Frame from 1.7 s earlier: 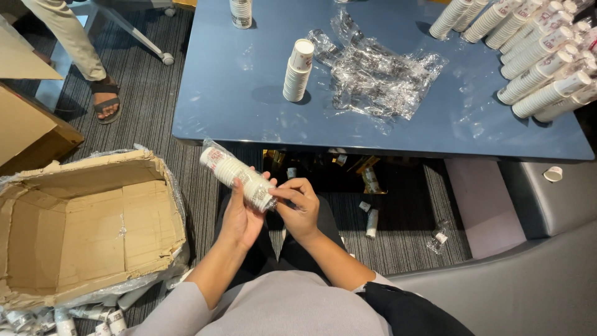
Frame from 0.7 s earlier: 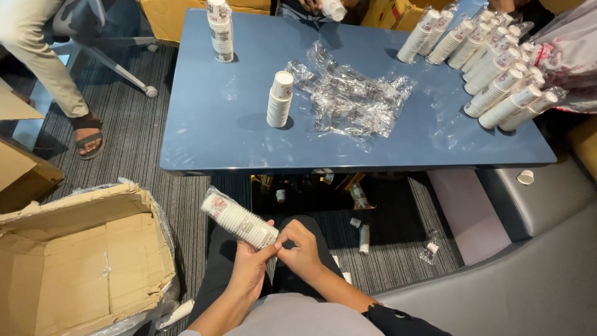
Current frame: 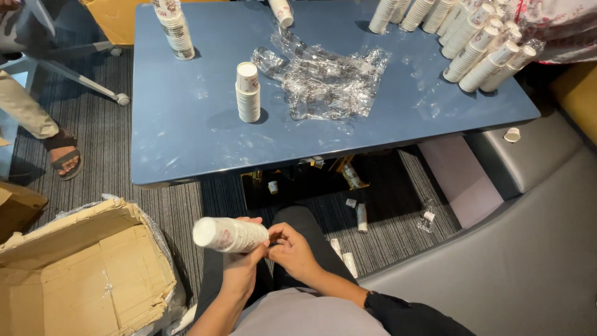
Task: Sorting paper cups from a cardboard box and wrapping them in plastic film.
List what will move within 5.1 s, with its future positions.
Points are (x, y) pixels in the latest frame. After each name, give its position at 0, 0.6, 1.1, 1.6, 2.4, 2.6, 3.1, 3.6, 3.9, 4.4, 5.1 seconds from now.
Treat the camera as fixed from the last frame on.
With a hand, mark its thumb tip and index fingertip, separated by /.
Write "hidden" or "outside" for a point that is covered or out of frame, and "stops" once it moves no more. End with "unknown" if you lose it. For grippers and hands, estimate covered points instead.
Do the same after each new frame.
plastic-wrapped stack of paper cups: (230, 235) (258, 225) (241, 230) (283, 255) (287, 287) (281, 264) (259, 259) (245, 225) (181, 95) (205, 93) (200, 87)
left hand: (265, 243)/(246, 219) (280, 258)/(283, 235) (265, 263)/(266, 244) (272, 272)/(265, 247) (248, 259)/(258, 251) (272, 289)/(243, 244) (278, 277)/(259, 251) (246, 246)/(241, 221) (205, 113)/(181, 101) (226, 122)/(201, 109) (212, 120)/(193, 102)
right hand: (267, 252)/(266, 236) (273, 238)/(283, 223) (269, 270)/(260, 236) (267, 268)/(266, 242) (268, 277)/(273, 258) (259, 279)/(265, 249) (256, 278)/(254, 237) (260, 272)/(259, 222) (269, 250)/(270, 208) (321, 122)/(323, 114) (308, 123)/(308, 119)

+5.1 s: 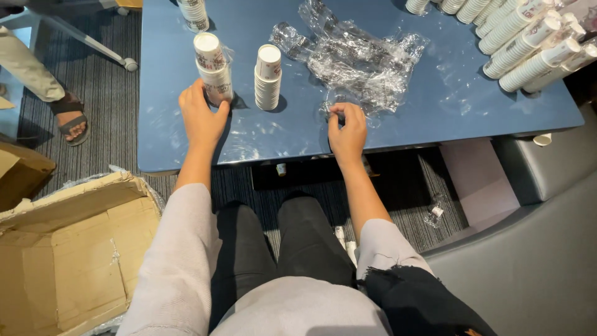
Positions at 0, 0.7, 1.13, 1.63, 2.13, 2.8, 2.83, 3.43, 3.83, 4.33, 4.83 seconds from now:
plastic-wrapped stack of paper cups: (215, 70) (198, 70) stops
clear plastic sleeve: (347, 105) (344, 122) (290, 216) (280, 221) (301, 213) (281, 203) (279, 202) (290, 203) (279, 176) (276, 193) (276, 195)
left hand: (226, 104)/(205, 82) (230, 141)/(219, 127) (274, 229)/(270, 185) (275, 237)/(277, 233) (277, 229)/(277, 222) (232, 207)/(242, 215) (230, 207)/(240, 216) (257, 214)/(250, 193) (252, 206)/(258, 200) (262, 217)/(266, 207) (260, 216)/(264, 206)
right hand: (335, 114)/(335, 111) (331, 149)/(334, 145) (303, 222)/(302, 215) (285, 232)/(281, 206) (336, 177)/(334, 170) (335, 177)/(334, 185) (333, 177)/(332, 183) (328, 178)/(336, 179) (297, 198)/(286, 169) (294, 193)/(285, 169) (285, 199)/(286, 165)

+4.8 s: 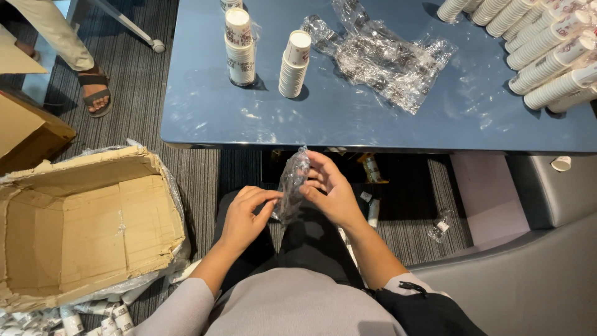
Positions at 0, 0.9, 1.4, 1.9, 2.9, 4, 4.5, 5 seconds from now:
clear plastic sleeve: (293, 185) (313, 177) (376, 136) (383, 147) (319, 167) (248, 173) (297, 68) (305, 9)
left hand: (275, 203)/(280, 194) (204, 171)/(225, 149) (177, 167)/(213, 154) (162, 161)/(201, 131) (270, 150)/(275, 146) (283, 150)/(283, 148) (290, 35)/(289, 35) (274, 43)/(274, 44)
right hand: (302, 189)/(305, 157) (319, 167)/(327, 165) (387, 117)/(376, 113) (380, 131)/(370, 128) (345, 169)/(317, 141) (309, 160)/(311, 148) (326, 49)/(325, 38) (308, 51)/(306, 43)

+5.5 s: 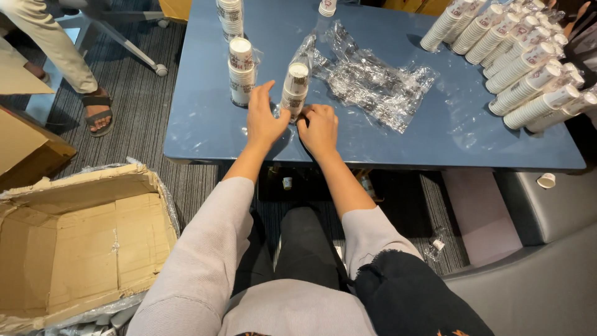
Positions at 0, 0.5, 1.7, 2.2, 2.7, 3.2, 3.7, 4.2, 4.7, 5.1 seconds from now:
stack of white paper cups: (295, 91) (296, 89) (301, 103) (263, 152) (269, 172) (270, 190) (243, 195) (262, 199) (288, 209) (275, 206)
clear plastic sleeve: (298, 77) (297, 84) (300, 100) (260, 146) (266, 163) (268, 182) (242, 188) (261, 192) (287, 203) (273, 200)
left hand: (280, 109)/(271, 86) (297, 124)/(283, 105) (307, 126)/(294, 106) (262, 148)/(277, 143) (266, 166)/(285, 163) (271, 187)/(287, 182) (277, 203)/(269, 190) (297, 224)/(283, 198) (299, 243)/(296, 207) (299, 229)/(299, 217)
right hand: (301, 119)/(302, 115) (280, 99)/(314, 58) (294, 130)/(308, 112) (280, 180)/(294, 152) (296, 203)/(297, 195) (300, 207)/(303, 196) (287, 223)/(289, 218) (297, 222)/(302, 222) (294, 226)/(286, 226) (294, 225)/(304, 220)

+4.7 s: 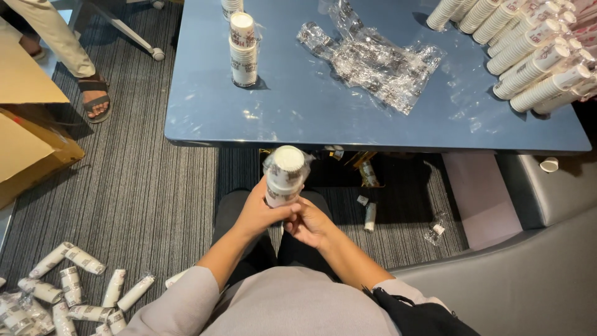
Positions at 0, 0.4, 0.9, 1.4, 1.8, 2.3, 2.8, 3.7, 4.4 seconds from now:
plastic-wrapped stack of paper cups: (243, 50) (243, 50) (243, 50) (243, 50) (243, 50) (243, 50) (243, 50) (243, 50) (259, 35)
stack of white paper cups: (285, 176) (272, 174) (265, 191) (299, 202) (311, 215) (281, 204) (286, 201) (282, 73) (279, 46)
clear plastic sleeve: (285, 175) (270, 172) (264, 191) (299, 202) (312, 215) (282, 203) (287, 200) (283, 71) (280, 44)
left hand: (297, 211)/(293, 177) (297, 200)/(297, 189) (299, 201)/(289, 182) (319, 230)/(290, 178) (327, 224)/(312, 197) (291, 212)/(281, 192) (294, 229)/(275, 181) (232, 96)/(195, 58) (259, 83)/(243, 59)
right hand: (291, 198)/(284, 199) (291, 196)/(301, 191) (314, 187)/(284, 186) (311, 184)/(290, 188) (307, 197)/(300, 181) (297, 215)/(295, 185) (273, 228)/(277, 186) (264, 100)/(288, 87) (267, 80)/(287, 64)

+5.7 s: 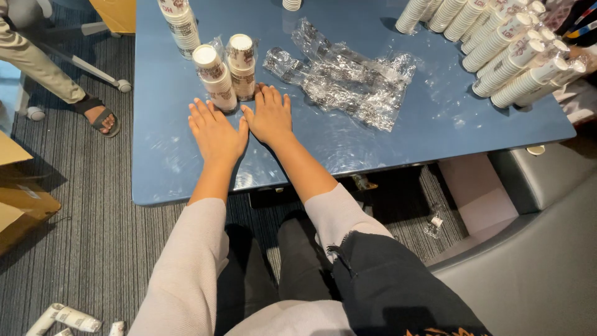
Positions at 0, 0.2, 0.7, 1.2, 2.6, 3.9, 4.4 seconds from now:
pile of clear plastic sleeves: (347, 79) (347, 79) (347, 79) (347, 79) (312, 50) (306, 100) (321, 118)
left hand: (245, 118)/(206, 102) (243, 118)/(204, 102) (229, 166)/(196, 143) (225, 184)/(205, 156) (244, 195)/(228, 180) (229, 196)/(219, 174) (228, 201)/(222, 194)
right hand: (243, 108)/(259, 88) (249, 121)/(261, 98) (264, 173)/(272, 143) (277, 155)/(282, 140) (301, 52)/(319, 15) (295, 172)/(307, 136) (309, 188)/(330, 161)

